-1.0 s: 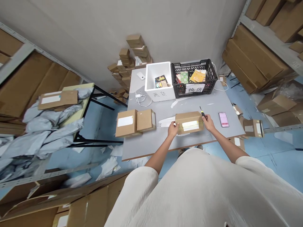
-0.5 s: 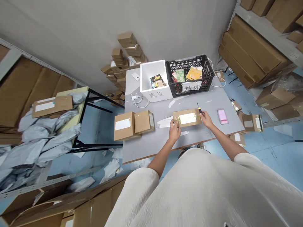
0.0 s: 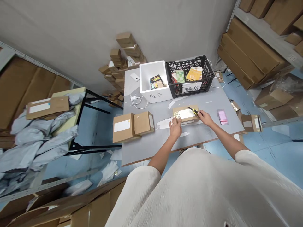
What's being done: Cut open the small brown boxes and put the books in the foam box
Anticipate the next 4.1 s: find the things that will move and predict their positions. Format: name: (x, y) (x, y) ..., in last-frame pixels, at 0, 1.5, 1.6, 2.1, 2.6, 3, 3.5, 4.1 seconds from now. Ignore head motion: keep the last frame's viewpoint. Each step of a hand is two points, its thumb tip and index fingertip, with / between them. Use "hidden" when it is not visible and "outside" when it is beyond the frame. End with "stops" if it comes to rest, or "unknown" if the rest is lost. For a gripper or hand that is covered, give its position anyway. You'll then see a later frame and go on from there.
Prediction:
black and yellow utility knife: (195, 111) (183, 111) (183, 111) (196, 110) (205, 108) (211, 108) (211, 115) (206, 114)
left hand: (180, 128)/(181, 118) (179, 128)/(181, 118) (179, 128)/(181, 118) (178, 127)/(180, 119) (179, 127)/(180, 118) (187, 123)/(187, 116) (194, 120)/(193, 112) (192, 123)/(191, 116)
right hand: (198, 113)/(196, 113) (185, 114)/(184, 114) (186, 113)/(185, 113) (198, 110)/(197, 111) (208, 109)/(207, 110) (212, 110)/(210, 109) (213, 117)/(211, 117) (207, 115)/(206, 115)

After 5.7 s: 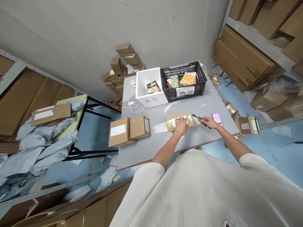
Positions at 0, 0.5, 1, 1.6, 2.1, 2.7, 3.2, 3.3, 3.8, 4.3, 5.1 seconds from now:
small brown cardboard box: (179, 121) (180, 121) (180, 120) (179, 120) (180, 121) (180, 119) (178, 120) (178, 119) (175, 120) (174, 122) (173, 123)
black and yellow utility knife: (201, 119) (198, 120) (198, 119) (202, 112) (185, 112) (188, 115) (190, 117) (192, 116) (192, 117) (192, 120) (191, 119)
left hand: (189, 126)/(187, 119) (182, 119)/(184, 114) (183, 119)/(184, 112) (183, 120)/(184, 113) (182, 129)/(179, 120) (176, 124)/(173, 120) (182, 118)/(176, 113) (186, 119)/(179, 113) (178, 129)/(183, 118) (182, 129)/(182, 121) (182, 130)/(182, 122)
right hand: (200, 120)/(201, 121) (200, 122)/(198, 120) (199, 121)/(197, 118) (203, 115)/(203, 111) (187, 114)/(185, 112) (189, 117)/(189, 115) (190, 120)/(191, 119) (192, 118)/(192, 118) (191, 118)/(192, 118) (192, 120)/(194, 122) (193, 120)/(193, 122)

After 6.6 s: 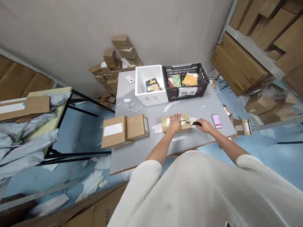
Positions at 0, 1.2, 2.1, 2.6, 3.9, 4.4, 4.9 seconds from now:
black and yellow utility knife: (196, 123) (203, 119) (205, 114) (203, 119) stops
left hand: (180, 121)/(181, 114) (170, 128)/(167, 124) (172, 129)/(166, 123) unknown
right hand: (197, 126)/(195, 122) (201, 123)/(202, 121) (196, 120)/(196, 118) (191, 119)/(191, 115) (185, 120)/(185, 114) (188, 120)/(187, 111) (198, 119)/(196, 115)

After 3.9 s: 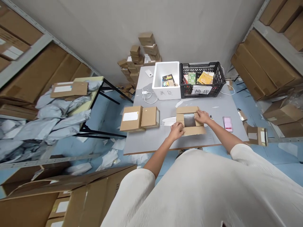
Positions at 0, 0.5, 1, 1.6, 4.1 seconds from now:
translucent plastic wrapper: (189, 119) (189, 119) (189, 119) (185, 120) (207, 111)
left hand: (183, 131)/(185, 128) (182, 131)/(186, 122) (181, 131)/(179, 116) stops
right hand: (194, 118)/(195, 112) (198, 118)/(198, 110) (208, 118)/(206, 114) (190, 118)/(189, 116) (212, 116)/(214, 114)

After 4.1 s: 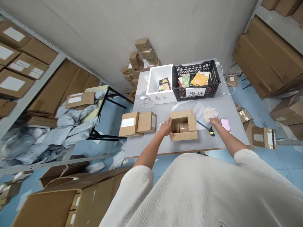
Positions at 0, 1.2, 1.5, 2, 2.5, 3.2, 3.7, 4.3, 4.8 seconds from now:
small brown cardboard box: (183, 125) (168, 111) (166, 114) (162, 112) stops
blue illustrated book: (208, 118) (207, 117) (207, 117) (207, 117) (208, 117) (208, 116) (208, 117) (200, 121) (196, 128)
translucent plastic wrapper: (204, 113) (197, 114) (197, 114) (197, 114) (201, 113) (203, 112) (202, 113) (201, 114) (200, 115)
left hand: (174, 136)/(173, 119) (161, 121)/(162, 121) (159, 122)/(161, 120) (176, 121)/(179, 118) (195, 124)/(197, 121) (199, 122)/(199, 119) (202, 122)/(200, 120) (189, 123)/(193, 121) (186, 126)/(191, 124)
right hand: (209, 118)/(211, 116) (180, 118)/(179, 113) (179, 118)/(177, 114) (195, 120)/(194, 118) (209, 126)/(207, 123) (209, 126)/(208, 124) (209, 126)/(209, 124) (209, 129)/(205, 125) (200, 129)/(200, 129)

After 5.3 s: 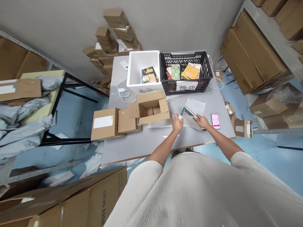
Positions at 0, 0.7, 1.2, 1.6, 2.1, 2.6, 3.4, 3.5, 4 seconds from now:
blue illustrated book: (190, 114) (198, 109) (195, 114) (187, 122) (194, 116) (193, 118) stops
translucent plastic wrapper: (192, 111) (191, 111) (185, 120) (180, 122) (186, 119) (187, 121) (181, 121) (177, 116) (150, 112)
left hand: (182, 118)/(180, 115) (190, 122)/(188, 118) (179, 127)/(181, 124) (176, 126)/(178, 125) (185, 124)/(186, 120) (182, 124)/(185, 122) (178, 120)/(181, 118) (175, 118)/(178, 116) (150, 113)/(152, 112)
right hand: (195, 119)/(195, 119) (203, 113)/(201, 113) (200, 116)/(199, 116) (191, 124)/(190, 125) (198, 118)/(197, 119) (199, 122)/(199, 120) (183, 120)/(180, 115) (180, 117)/(177, 115) (155, 112)/(152, 112)

